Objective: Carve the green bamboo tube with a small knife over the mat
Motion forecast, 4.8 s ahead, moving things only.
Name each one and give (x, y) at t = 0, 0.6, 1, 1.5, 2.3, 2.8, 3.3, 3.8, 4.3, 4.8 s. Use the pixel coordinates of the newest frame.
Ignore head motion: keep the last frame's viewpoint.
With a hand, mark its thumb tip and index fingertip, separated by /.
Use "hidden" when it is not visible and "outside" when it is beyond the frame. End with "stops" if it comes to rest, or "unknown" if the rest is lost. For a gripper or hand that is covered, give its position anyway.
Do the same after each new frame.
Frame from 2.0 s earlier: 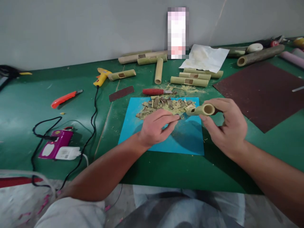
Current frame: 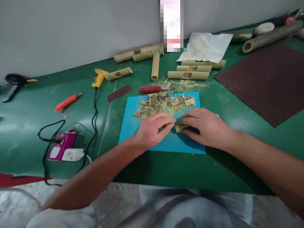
small folded piece of sandpaper: hidden hidden hidden hidden (172, 125) (174, 120) (174, 122) (177, 121) (177, 117) (183, 114)
left hand: (174, 123)/(176, 123) (173, 128)/(176, 127) (175, 128)/(178, 128) (176, 129)/(178, 131) (169, 126)/(173, 127) (171, 123)/(172, 123) (173, 126)/(175, 113) (174, 121)/(175, 122) (171, 112)/(176, 116) (180, 115)/(180, 116)
right hand: (184, 129)/(180, 126) (183, 130)/(183, 128) (182, 130)/(183, 128) (182, 131)/(184, 127) (181, 131)/(183, 127) (175, 129)/(175, 122) (177, 126)/(176, 119) (178, 124)/(177, 121) (182, 119)/(180, 120) (185, 116)/(187, 118)

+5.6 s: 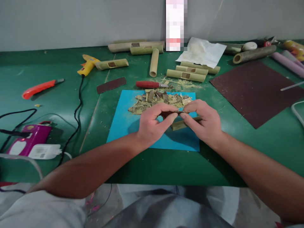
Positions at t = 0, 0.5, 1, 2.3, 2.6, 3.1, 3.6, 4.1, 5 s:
small folded piece of sandpaper: (180, 113) (178, 115) (178, 117) (182, 112) (183, 109) (175, 111) (174, 122) hidden hidden
left hand: (176, 114)/(178, 113) (174, 115)/(175, 117) (174, 115)/(173, 120) (176, 117)/(182, 113) (176, 116)/(183, 110) (174, 112)/(175, 113) (171, 121)/(173, 123) (171, 126)/(174, 126) (172, 126)/(174, 125)
right hand: (182, 115)/(185, 118) (180, 118)/(183, 121) (178, 121)/(181, 123) (182, 114)/(182, 118) (183, 114)/(182, 118) (179, 119)/(174, 118) (179, 130)/(177, 125) stops

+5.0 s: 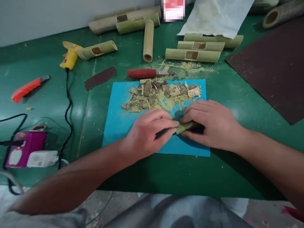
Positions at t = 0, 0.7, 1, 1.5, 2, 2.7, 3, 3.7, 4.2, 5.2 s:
left hand: (176, 127)/(179, 126) (177, 128)/(178, 126) (178, 131)/(180, 128) (176, 133)/(180, 131) (178, 131)/(182, 130) (179, 133)/(179, 133) (177, 132)/(178, 133) (176, 131)/(179, 131) (177, 131)/(179, 132) (177, 128)/(180, 128)

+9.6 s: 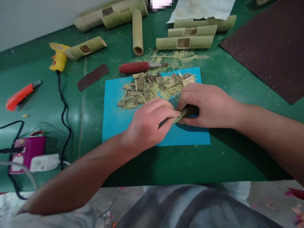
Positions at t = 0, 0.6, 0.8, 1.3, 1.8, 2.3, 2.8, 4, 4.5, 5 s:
left hand: (175, 116)/(179, 119) (172, 116)/(176, 120) (174, 113)/(177, 116) (172, 116)/(175, 120) (173, 115)/(175, 118) (167, 109)/(170, 109) (164, 102)/(166, 103) (171, 109)/(172, 113) (169, 107)/(170, 112) (169, 107)/(169, 113)
right hand: (184, 118)/(183, 113) (182, 118)/(183, 113) (181, 118)/(183, 113) (179, 120)/(183, 114) (180, 119)/(183, 113) (194, 111)/(192, 108) (185, 118)/(185, 111) (183, 118)/(186, 118) stops

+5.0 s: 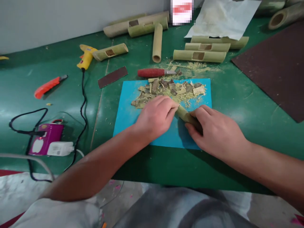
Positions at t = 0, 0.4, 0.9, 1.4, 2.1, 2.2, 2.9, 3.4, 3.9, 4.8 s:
left hand: (179, 112)/(178, 117) (180, 113)/(178, 118) (177, 111)/(176, 115) (178, 111)/(177, 116) (175, 109)/(178, 109) (177, 110)/(179, 110) (181, 114)/(181, 116) stops

